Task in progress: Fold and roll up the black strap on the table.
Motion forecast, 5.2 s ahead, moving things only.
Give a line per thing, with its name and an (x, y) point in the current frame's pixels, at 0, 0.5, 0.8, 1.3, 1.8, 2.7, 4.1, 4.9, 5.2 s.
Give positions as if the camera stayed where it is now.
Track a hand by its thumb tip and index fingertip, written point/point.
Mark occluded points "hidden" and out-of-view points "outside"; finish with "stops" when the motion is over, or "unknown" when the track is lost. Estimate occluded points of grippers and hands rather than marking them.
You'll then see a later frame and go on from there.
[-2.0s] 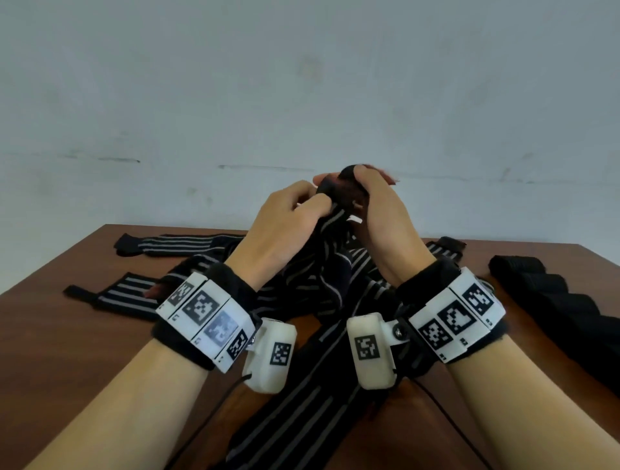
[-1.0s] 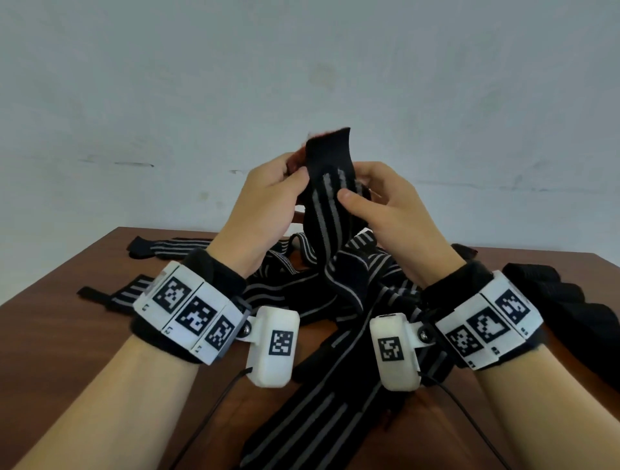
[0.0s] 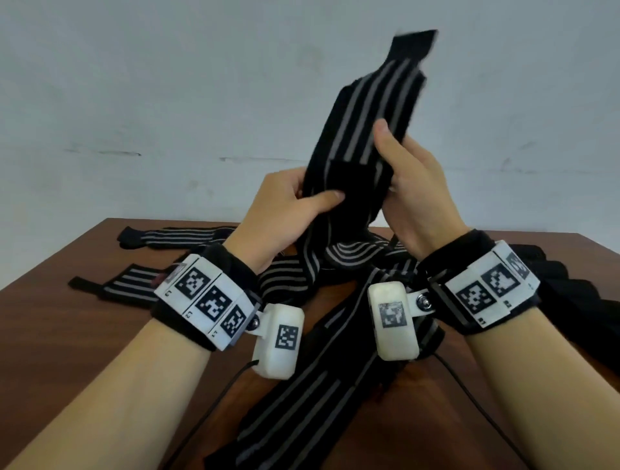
black strap pair with grey stripes: (354, 174) (311, 197) (325, 206) (303, 206) (317, 203) (308, 215) (305, 242) (323, 246) (323, 246)
left hand: (340, 195)/(345, 180) (293, 127)/(246, 123) (329, 167)/(293, 113) (275, 157)/(248, 121) (306, 176)/(309, 127) (322, 187)/(331, 167) (254, 151)/(273, 150) (322, 163)/(336, 163) (316, 148)/(338, 168)
right hand: (377, 128)/(355, 133) (328, 168)/(328, 155) (347, 143)/(365, 120) (317, 202)/(313, 173) (341, 151)/(294, 181) (349, 142)/(312, 170) (337, 168)/(346, 190) (343, 167)/(339, 173) (342, 168)/(340, 173)

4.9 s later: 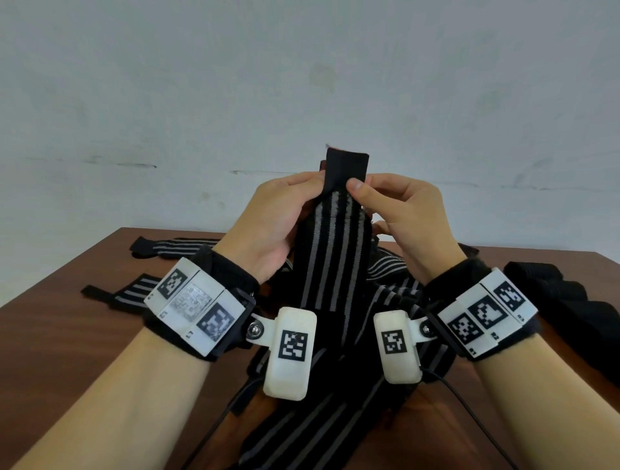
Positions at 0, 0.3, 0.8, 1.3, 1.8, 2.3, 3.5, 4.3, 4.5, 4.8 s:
left hand: (333, 179)/(347, 179) (328, 164)/(348, 184) (344, 194)/(350, 203) (346, 216)/(351, 198) (339, 179)/(336, 210) (322, 191)/(323, 190) (331, 187)/(323, 155) (337, 197)/(316, 163) (343, 198)/(323, 176) (333, 174)/(349, 211)
right hand: (354, 183)/(350, 189) (353, 184)/(350, 189) (351, 185)/(348, 180) (356, 183)/(349, 178) (354, 208)/(348, 180) (365, 202)/(331, 186) (371, 189)/(362, 169) (363, 192)/(348, 183) (351, 202)/(348, 178) (349, 218)/(339, 192)

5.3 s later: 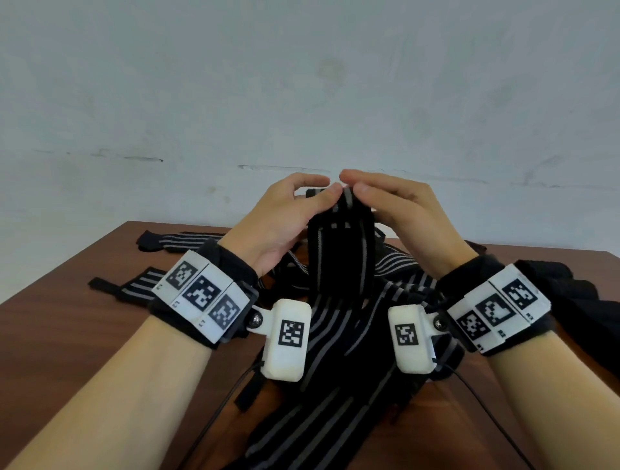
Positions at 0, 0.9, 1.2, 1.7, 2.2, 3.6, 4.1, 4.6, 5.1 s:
black strap pair with grey stripes: (341, 257) (338, 252) (332, 250) (335, 246) (340, 240) (288, 214) (305, 214) (326, 227) (330, 236)
left hand: (342, 185)/(335, 182) (329, 160)/(357, 196) (328, 169)/(331, 183) (331, 167)/(326, 169) (339, 180)/(335, 173) (241, 116)/(240, 124) (306, 146)/(299, 136) (339, 182)/(336, 164) (336, 201)/(350, 186)
right hand: (356, 193)/(345, 178) (348, 216)/(351, 182) (348, 204)/(346, 184) (352, 194)/(352, 179) (352, 205)/(360, 173) (308, 238)/(305, 221) (342, 175)/(341, 169) (363, 163)/(332, 180) (351, 186)/(359, 164)

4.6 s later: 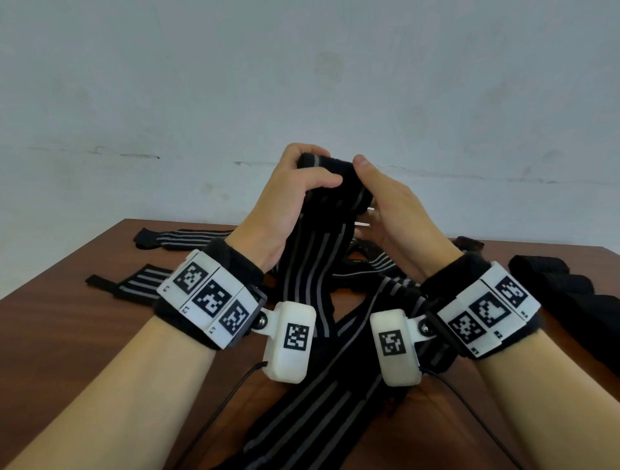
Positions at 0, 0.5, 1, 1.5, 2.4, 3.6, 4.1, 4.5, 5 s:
black strap pair with grey stripes: (323, 223) (326, 232) (329, 230) (337, 231) (333, 222) (334, 208) (332, 202) (344, 201) (480, 221)
left hand: (335, 178)/(332, 160) (332, 197)/(346, 181) (340, 175)/(335, 171) (336, 191)/(326, 163) (338, 182)/(338, 168) (332, 182)/(344, 182) (336, 195)/(326, 191) (331, 188)/(336, 190) (468, 215)/(454, 220)
right hand: (359, 159)/(328, 176) (347, 181)/(355, 160) (355, 183)/(354, 167) (346, 201)/(357, 167) (344, 193)/(343, 174) (342, 196)/(335, 189) (343, 213)/(347, 181) (353, 199)/(353, 187) (491, 213)/(481, 215)

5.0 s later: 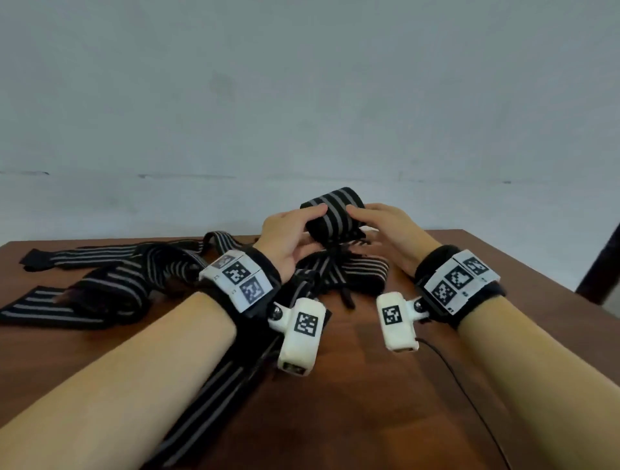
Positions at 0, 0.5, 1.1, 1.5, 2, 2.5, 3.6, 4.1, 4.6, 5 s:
black strap pair with grey stripes: (333, 215) (398, 232) (382, 241) (390, 240) (382, 247) stops
black strap with grey stripes: (237, 373) (237, 373) (237, 373) (237, 373) (237, 373) (246, 337) (190, 252) (213, 262) (203, 217) (209, 235)
black strap with grey stripes: (356, 271) (356, 271) (356, 271) (356, 271) (332, 265) (310, 274) (263, 290) (274, 296) (265, 310) (272, 287)
left hand: (328, 212)/(323, 216) (392, 230)/(383, 236) (382, 236)/(361, 248) (376, 230)/(365, 238) (310, 225)/(303, 245) (256, 254)/(255, 257) (201, 190)/(210, 203) (205, 197)/(202, 211) (177, 201)/(187, 198) (192, 198)/(199, 211)
right hand: (344, 209)/(343, 211) (400, 232)/(407, 222) (387, 244)/(387, 239) (386, 240)/(390, 232) (347, 292)/(356, 266) (279, 255)/(297, 238) (218, 244)/(234, 188) (254, 234)/(257, 236) (226, 274)/(243, 208) (227, 229)/(229, 231)

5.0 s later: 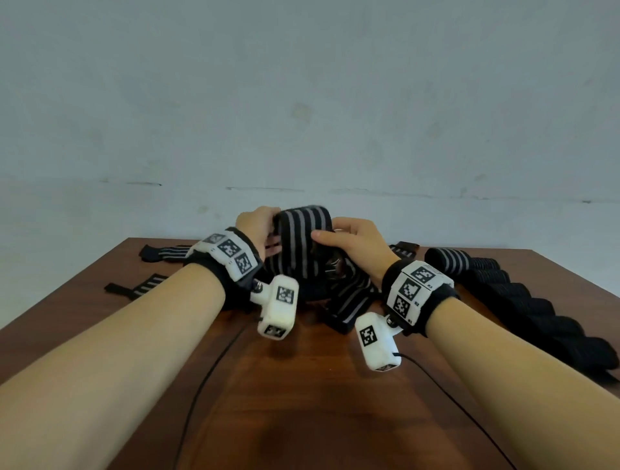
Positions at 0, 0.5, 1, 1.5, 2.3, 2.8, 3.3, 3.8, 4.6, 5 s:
black strap with grey stripes: (300, 240) (309, 259) (308, 246) (315, 268) (306, 252) (311, 238) (301, 273) (289, 278) (308, 298) (309, 312)
black strap with grey stripes: (349, 289) (347, 281) (353, 279) (340, 252) (337, 250) (321, 244) (308, 279) (295, 287) (308, 279) (311, 289)
left hand: (281, 209)/(283, 220) (315, 243)/(334, 203) (305, 211)/(309, 220) (339, 208)/(341, 206) (338, 168)/(345, 178) (296, 163)/(297, 166) (266, 180)/(259, 178) (238, 186)/(214, 168) (282, 206)/(293, 219) (279, 205)/(295, 226)
right hand: (313, 236)/(314, 238) (332, 216)/(327, 218) (352, 227)/(335, 228) (335, 185)/(339, 183) (342, 157)/(338, 161) (318, 203)/(312, 201) (317, 293)/(305, 276) (335, 352)/(309, 338) (300, 214)/(303, 202) (303, 230)/(304, 225)

